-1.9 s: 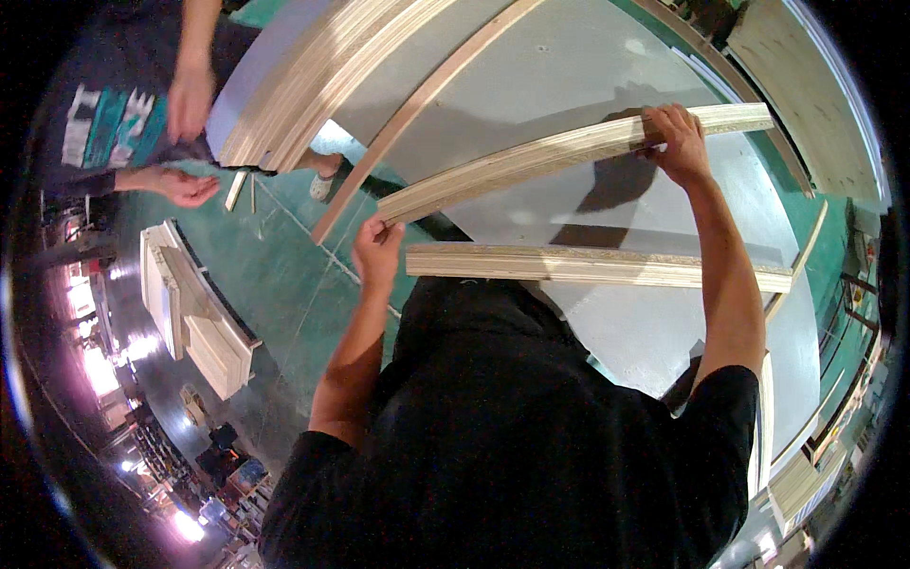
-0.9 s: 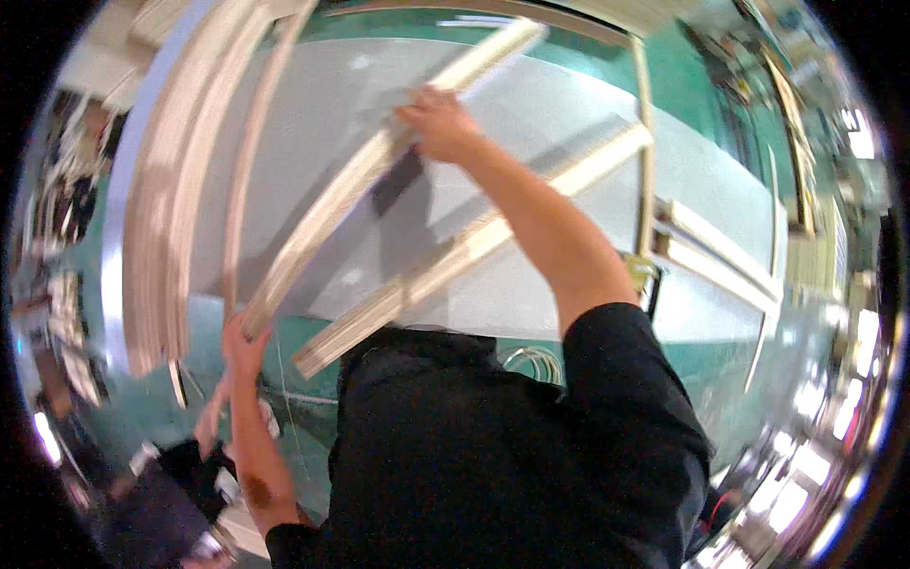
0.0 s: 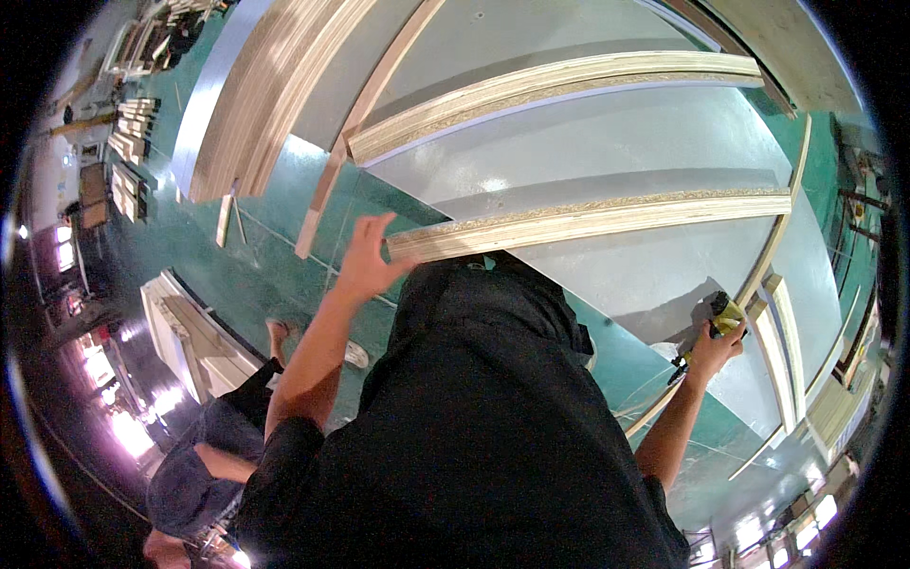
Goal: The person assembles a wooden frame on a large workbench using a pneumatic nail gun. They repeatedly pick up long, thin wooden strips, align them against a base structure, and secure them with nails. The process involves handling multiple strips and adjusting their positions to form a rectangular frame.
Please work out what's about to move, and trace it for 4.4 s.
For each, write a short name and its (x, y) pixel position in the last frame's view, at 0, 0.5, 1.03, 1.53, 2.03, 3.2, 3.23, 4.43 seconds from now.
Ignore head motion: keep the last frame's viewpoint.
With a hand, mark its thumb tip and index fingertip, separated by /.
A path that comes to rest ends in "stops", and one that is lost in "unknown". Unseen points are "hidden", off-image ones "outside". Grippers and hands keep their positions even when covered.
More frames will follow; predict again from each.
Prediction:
laminated wooden beam: (597, 218) (615, 224) (616, 209) (599, 212) (590, 216) (581, 221) (585, 220) (611, 204)
yellow and black pneumatic nail gun: (714, 327) (702, 339) (692, 296) (692, 296) (692, 296) (692, 296) (692, 296) (708, 314)
left hand: (408, 255)/(392, 221) (426, 268)/(408, 231) (420, 260)/(402, 225) (393, 267)/(384, 233) (397, 263)/(386, 238) (394, 260)/(384, 232) (395, 257)/(386, 229) (408, 254)/(410, 221)
right hand: (707, 324)/(745, 319) (701, 326)/(711, 323) (720, 288)/(719, 302) (778, 206)/(791, 207) (772, 183)/(776, 190) (778, 181)/(778, 189) (779, 186)/(780, 193) (700, 317)/(708, 309)

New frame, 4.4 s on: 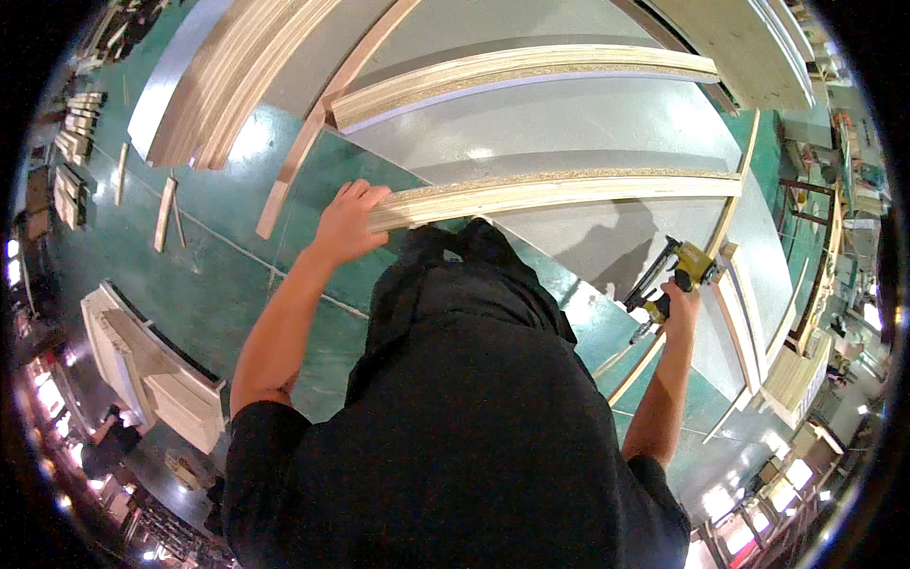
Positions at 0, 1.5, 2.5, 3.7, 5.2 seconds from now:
laminated wooden beam: (569, 188) (596, 191) (589, 187) (567, 181) (580, 196)
yellow and black pneumatic nail gun: (674, 280) (463, 198) (457, 198) (512, 216) (635, 199)
left hand: (380, 231)/(384, 194) (423, 215)/(433, 194) (428, 218)/(437, 187) (420, 215)/(433, 191) (548, 212)/(575, 191)
right hand: (666, 284)/(672, 277) (487, 215)/(471, 192) (492, 217)/(465, 191) (544, 239)/(527, 211) (653, 212)/(635, 190)

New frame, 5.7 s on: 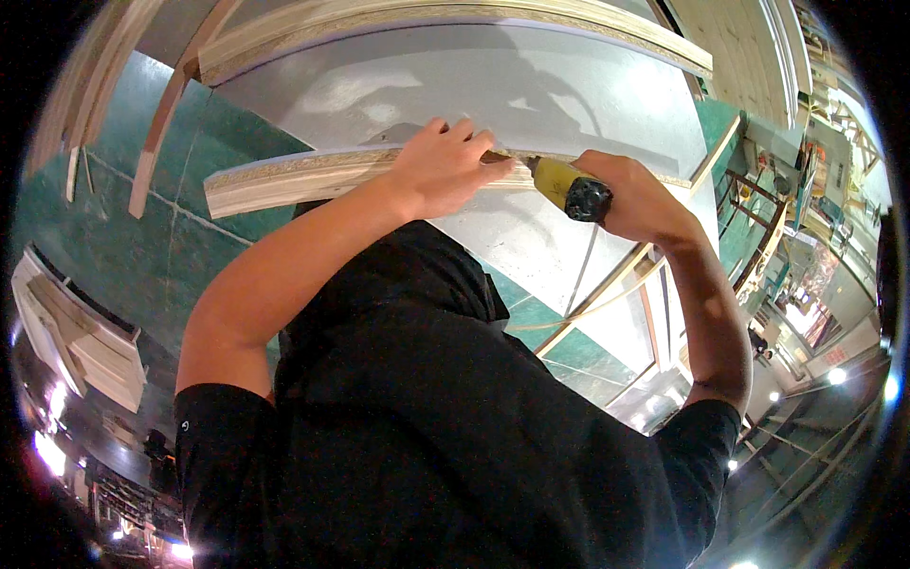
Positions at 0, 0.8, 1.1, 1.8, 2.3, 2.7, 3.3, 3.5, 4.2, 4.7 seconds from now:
laminated wooden beam: (509, 171) (509, 175) (448, 181) (490, 173) (485, 169) (486, 171) (476, 184) (452, 168) (619, 361) (650, 359)
yellow and black pneumatic nail gun: (570, 188) (572, 185) (626, 228) (652, 200) (654, 194) (653, 191) (570, 311) (465, 358) (408, 343) (396, 330)
left hand: (477, 174)/(510, 165) (475, 175)/(507, 164) (365, 197)/(400, 165) (501, 183)/(538, 166) (502, 181)/(540, 167) (501, 181)/(539, 167) (413, 202)/(447, 135) (314, 198)/(328, 142) (563, 310)/(591, 289) (627, 307)/(645, 300)
right hand: (591, 202)/(577, 177) (592, 209)/(583, 181) (629, 258)/(631, 243) (669, 209)/(660, 187) (665, 201)/(658, 188) (669, 200)/(659, 185) (560, 331)/(564, 316) (458, 367)/(461, 362) (398, 352)/(397, 353) (387, 343)/(387, 335)

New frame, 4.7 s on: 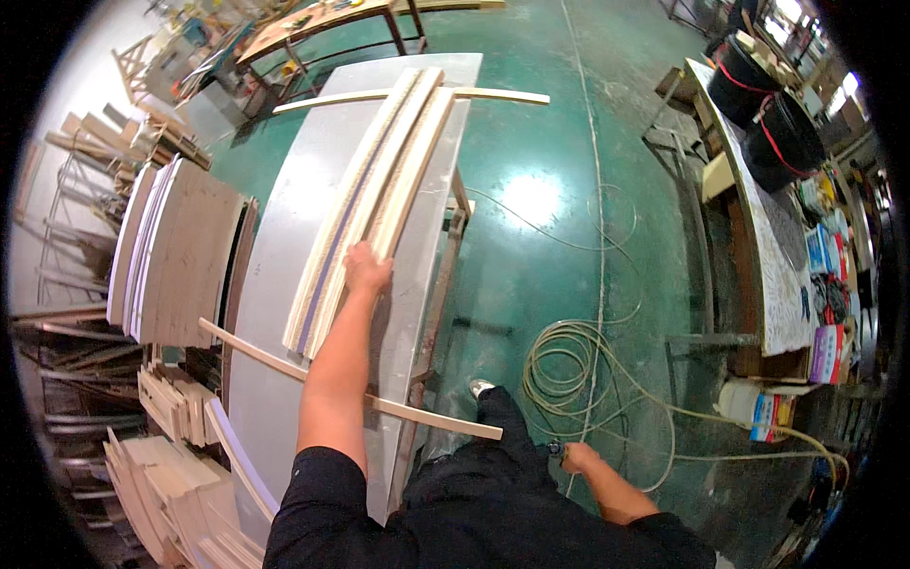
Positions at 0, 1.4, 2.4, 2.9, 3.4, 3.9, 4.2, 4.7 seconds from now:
laminated wooden beam: (398, 196) (377, 240) stops
thick plywood beam: (245, 477) (275, 525) (314, 500) (334, 513) (320, 490) (312, 478) stops
white-faced particleboard strip: (253, 469) (273, 513) (309, 509) (303, 491) (292, 492) (298, 496) (301, 483) (289, 484)
yellow and black pneumatic nail gun: (556, 451) (550, 444) (517, 436) (508, 434) (504, 430) (504, 435) (515, 426) (524, 418)
left hand: (389, 261)/(366, 247) (286, 497)/(273, 494) (354, 521)/(329, 515) (343, 540)/(348, 528) (350, 549)/(355, 536) (355, 541)/(334, 538) (352, 541)/(333, 534) (318, 538)/(315, 535)
right hand: (565, 464)/(566, 454) (532, 443)/(538, 446) (513, 447)/(521, 440) (506, 440)/(509, 437) (503, 444)/(510, 433) (505, 449)/(514, 442) (516, 441)/(522, 433) (523, 430)/(525, 421)

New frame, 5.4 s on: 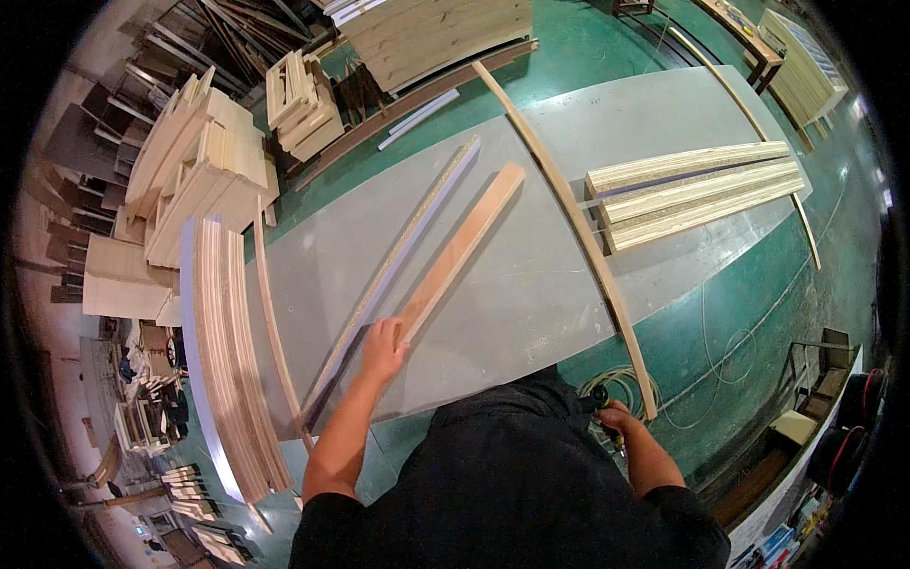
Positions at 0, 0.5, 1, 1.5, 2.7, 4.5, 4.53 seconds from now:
thick plywood beam: (424, 296) (421, 299) (419, 300) (425, 318) (412, 302) (439, 353) (439, 354)
white-faced particleboard strip: (380, 282) (380, 282) (408, 291) (407, 316) (392, 300) (421, 346) (418, 349)
yellow and black pneumatic nail gun: (603, 410) (598, 408) (608, 401) (609, 371) (565, 426) (588, 413) (590, 410)
left hand: (406, 347)/(399, 325) (395, 346)/(374, 316) (409, 333)/(390, 311) (392, 385)/(364, 361) (398, 343)/(374, 302) (412, 382)/(401, 352) (414, 383)/(403, 351)
right hand: (594, 416)/(596, 414) (590, 413)/(591, 415) (598, 405)/(601, 405) (605, 384)/(607, 381) (556, 433)/(561, 425) (574, 423)/(581, 418) (577, 423)/(583, 418)

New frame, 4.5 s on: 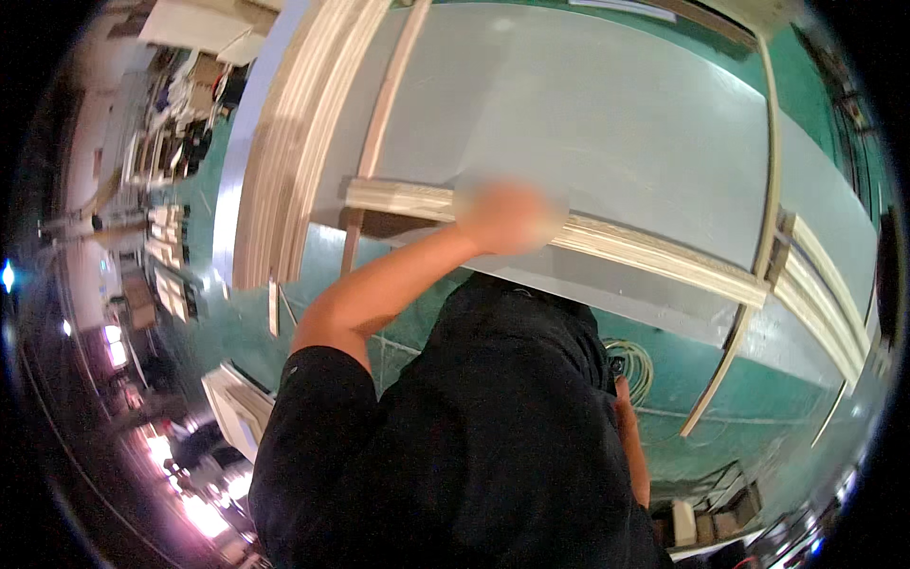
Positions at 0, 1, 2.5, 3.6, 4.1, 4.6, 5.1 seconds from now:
thick plywood beam: (576, 238) (540, 230) (559, 231) (582, 231) (581, 230) (579, 225) (569, 233)
white-faced particleboard strip: (579, 223) (543, 213) (564, 214) (586, 214) (586, 213) (582, 209) (573, 217)
yellow and black pneumatic nail gun: (619, 373) (590, 352) (594, 365) (769, 331) (765, 332) (772, 320) (770, 329)
left hand: (537, 251)/(543, 209) (371, 211)/(376, 181) (367, 206)/(368, 176) (363, 206)/(364, 172) (353, 205)/(357, 173) (354, 205)/(358, 173) (365, 209)/(365, 176)
right hand: (603, 376)/(607, 374) (574, 358)/(578, 360) (582, 366)/(588, 361) (757, 324)/(766, 331) (759, 324)/(775, 325) (764, 306)/(779, 295) (750, 308)/(764, 277)

